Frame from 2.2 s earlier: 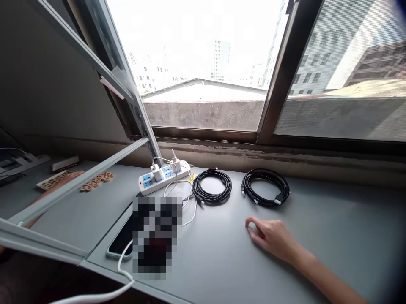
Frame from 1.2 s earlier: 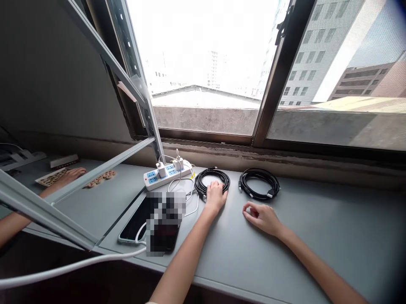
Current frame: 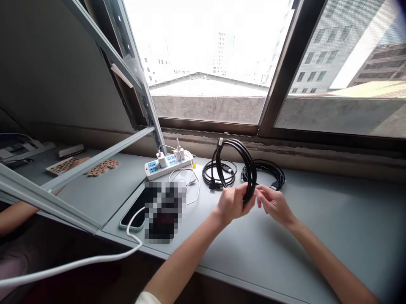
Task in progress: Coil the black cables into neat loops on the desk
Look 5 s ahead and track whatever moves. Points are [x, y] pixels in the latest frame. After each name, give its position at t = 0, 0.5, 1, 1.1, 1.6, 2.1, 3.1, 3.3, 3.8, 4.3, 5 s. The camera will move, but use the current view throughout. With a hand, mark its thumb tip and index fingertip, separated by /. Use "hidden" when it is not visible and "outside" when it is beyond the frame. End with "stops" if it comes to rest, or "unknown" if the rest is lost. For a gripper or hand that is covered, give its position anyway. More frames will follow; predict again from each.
black HDMI cable: [236, 169] [250, 187] [262, 197] [262, 198] [260, 196] [250, 190] [330, 160] [328, 147] [289, 146] [294, 114] [319, 116]
left hand: [252, 196]/[251, 185] [266, 205]/[262, 188] [272, 218]/[275, 201] [273, 219]/[276, 204] [279, 221]/[266, 218] [281, 227]/[255, 218] [307, 114]/[302, 145] [274, 111]/[286, 125] [254, 97]/[260, 119] [277, 103]/[272, 105] [243, 96]/[247, 131]
right hand: [255, 191]/[252, 196] [269, 188]/[265, 193] [282, 181]/[266, 192] [280, 180]/[267, 192] [278, 181]/[273, 190] [261, 178]/[262, 192] [352, 124]/[321, 148] outside/[381, 140] [350, 118]/[329, 124] [310, 137]/[309, 105] [403, 92]/[377, 90]

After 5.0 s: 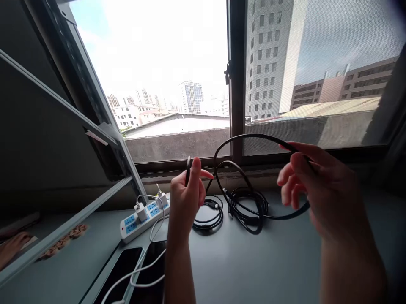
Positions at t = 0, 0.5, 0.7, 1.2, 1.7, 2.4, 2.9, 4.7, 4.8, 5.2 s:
black HDMI cable: [251, 173] [235, 172] [225, 183] [223, 204] [244, 180] [252, 185] [229, 224] [241, 169] [237, 167] [251, 191]
left hand: [199, 159]/[212, 182] [174, 164]/[186, 207] [170, 164]/[187, 197] [146, 176]/[171, 189] [158, 179]/[185, 202] [208, 164]/[225, 205] [238, 179]/[253, 205] [209, 162]/[202, 184] [204, 162]/[198, 184] [226, 169]/[223, 183]
right hand: [289, 153]/[280, 148] [287, 163]/[273, 151] [265, 196]/[247, 183] [288, 237]/[262, 233] unknown

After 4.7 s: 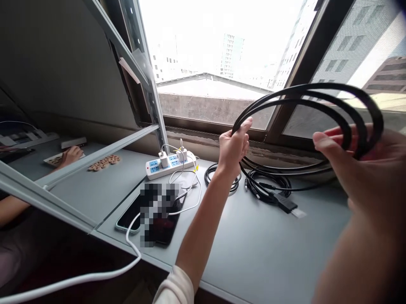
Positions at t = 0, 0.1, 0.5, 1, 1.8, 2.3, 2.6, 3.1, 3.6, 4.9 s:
black HDMI cable: [304, 135] [301, 131] [309, 164] [323, 158] [284, 137] [284, 150] [289, 156] [286, 148] [290, 156] [292, 155]
left hand: [255, 119]/[239, 143] [251, 116]/[237, 141] [269, 135]/[261, 150] [291, 159]/[296, 180] [259, 111]/[258, 128] [271, 128]/[264, 128] [270, 107]/[273, 129] [246, 111]/[251, 108] [273, 118]/[252, 122] [279, 103]/[281, 116]

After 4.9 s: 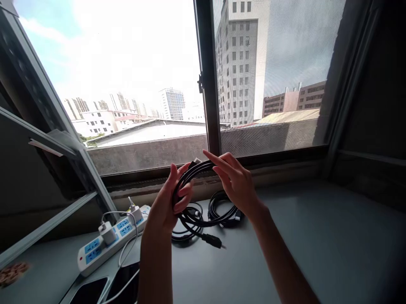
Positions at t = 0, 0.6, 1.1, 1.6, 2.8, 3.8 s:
black HDMI cable: [206, 194] [201, 198] [204, 204] [205, 207] [225, 187] [231, 208]
left hand: [181, 163]/[195, 165] [184, 172]/[189, 169] [199, 194]/[207, 179] [195, 176]/[195, 172] [212, 192]/[209, 189] [218, 205]/[216, 202]
right hand: [216, 165]/[204, 154] [205, 173]/[199, 167] [204, 179]/[201, 176] [210, 179]/[200, 177] [228, 167]/[229, 163] [236, 195]/[236, 189]

